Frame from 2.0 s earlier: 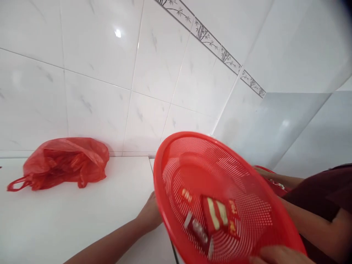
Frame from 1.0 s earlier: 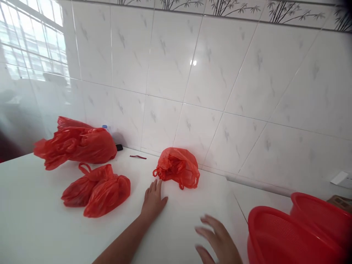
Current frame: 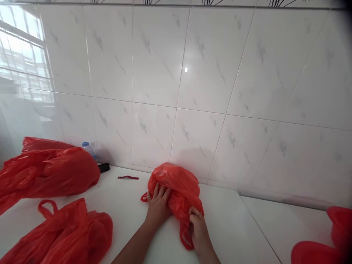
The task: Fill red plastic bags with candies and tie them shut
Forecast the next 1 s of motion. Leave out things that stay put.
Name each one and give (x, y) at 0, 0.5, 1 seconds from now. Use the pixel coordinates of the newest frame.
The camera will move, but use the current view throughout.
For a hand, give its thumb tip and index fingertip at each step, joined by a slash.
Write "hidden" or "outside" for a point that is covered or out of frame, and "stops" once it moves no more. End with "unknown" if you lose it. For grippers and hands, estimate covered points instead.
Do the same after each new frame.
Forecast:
red plastic bag: (186, 224) outside outside
left hand: (171, 205)/(170, 187) (171, 210)/(176, 200) (173, 254)/outside
right hand: (188, 219)/(192, 220) outside outside

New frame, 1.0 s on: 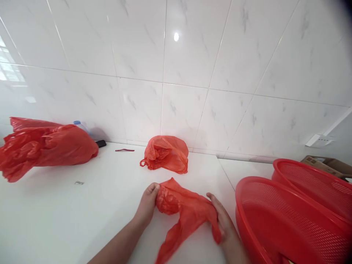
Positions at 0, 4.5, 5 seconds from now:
red plastic bag: (184, 211) (180, 231) (184, 220)
red and gold snack packet: outside outside (319, 245)
left hand: (162, 188)/(162, 196) (158, 199)/(160, 199) (160, 205)/(164, 202)
right hand: (211, 196)/(207, 196) (289, 237)/(289, 224) unknown

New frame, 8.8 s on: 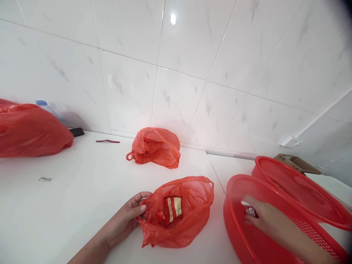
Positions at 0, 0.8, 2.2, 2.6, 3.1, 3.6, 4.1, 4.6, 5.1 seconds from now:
red plastic bag: (177, 211) (173, 209) (193, 202) (197, 197) (190, 199) (181, 194) (162, 214) outside outside
left hand: (148, 206)/(152, 197) (142, 208)/(147, 197) (181, 174)/(190, 160) (171, 160)/(171, 165) (169, 173)/(169, 177) (168, 209)/(171, 186) (123, 210)/(148, 190) (46, 203)/(43, 182) (146, 174)/(148, 161)
right hand: (245, 215)/(252, 214) (210, 187)/(211, 186) (186, 155)/(183, 170) (191, 162)/(175, 165) (186, 163)/(180, 156) (192, 168)/(189, 166) (190, 170)/(188, 168) (186, 172)/(183, 171) (181, 173)/(177, 172)

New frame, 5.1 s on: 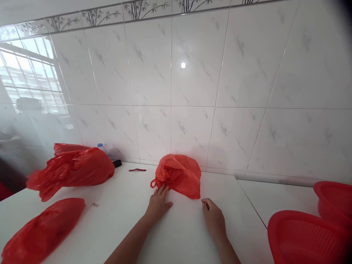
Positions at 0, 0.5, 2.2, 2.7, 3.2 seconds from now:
red plastic bag: hidden (212, 199) (205, 248) (222, 226) (212, 236)
small crumpled red plastic bag: hidden hidden (203, 256) (204, 168) (206, 189)
left hand: (168, 203)/(170, 188) (182, 203)/(189, 200) (191, 243)/(198, 235) (210, 180)/(203, 168) (211, 247)/(209, 253)
right hand: (205, 204)/(200, 203) (182, 210)/(185, 191) unknown

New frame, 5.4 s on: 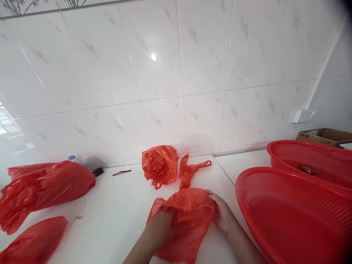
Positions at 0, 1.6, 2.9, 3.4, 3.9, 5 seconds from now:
red plastic bag: (186, 221) (188, 236) (188, 228) (190, 226) (192, 227) (191, 221)
dark red wrapped candies: hidden hidden outside (318, 239) (283, 217) (198, 210)
left hand: (177, 232)/(181, 217) (164, 235)/(173, 223) (157, 219)/(162, 208) (162, 225)/(166, 209) (161, 230)/(168, 207) (163, 227)/(170, 209)
right hand: (206, 198)/(204, 199) (199, 228)/(195, 221) outside/(307, 249) unknown

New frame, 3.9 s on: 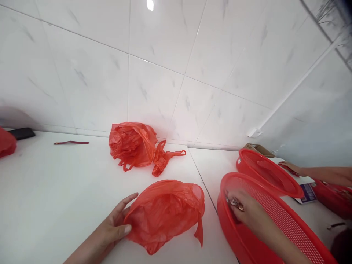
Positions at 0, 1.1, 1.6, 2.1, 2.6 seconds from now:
red plastic bag: (165, 214) (163, 208) (165, 209) (162, 210) (155, 216)
dark red wrapped candies: (237, 205) (168, 195) stops
pink and white wrapped candies: hidden hidden hidden (233, 192) (169, 201)
left hand: (131, 220)/(138, 192) (133, 216)/(140, 195) (131, 220)/(141, 198) (129, 224)/(140, 200) (127, 227)/(140, 200)

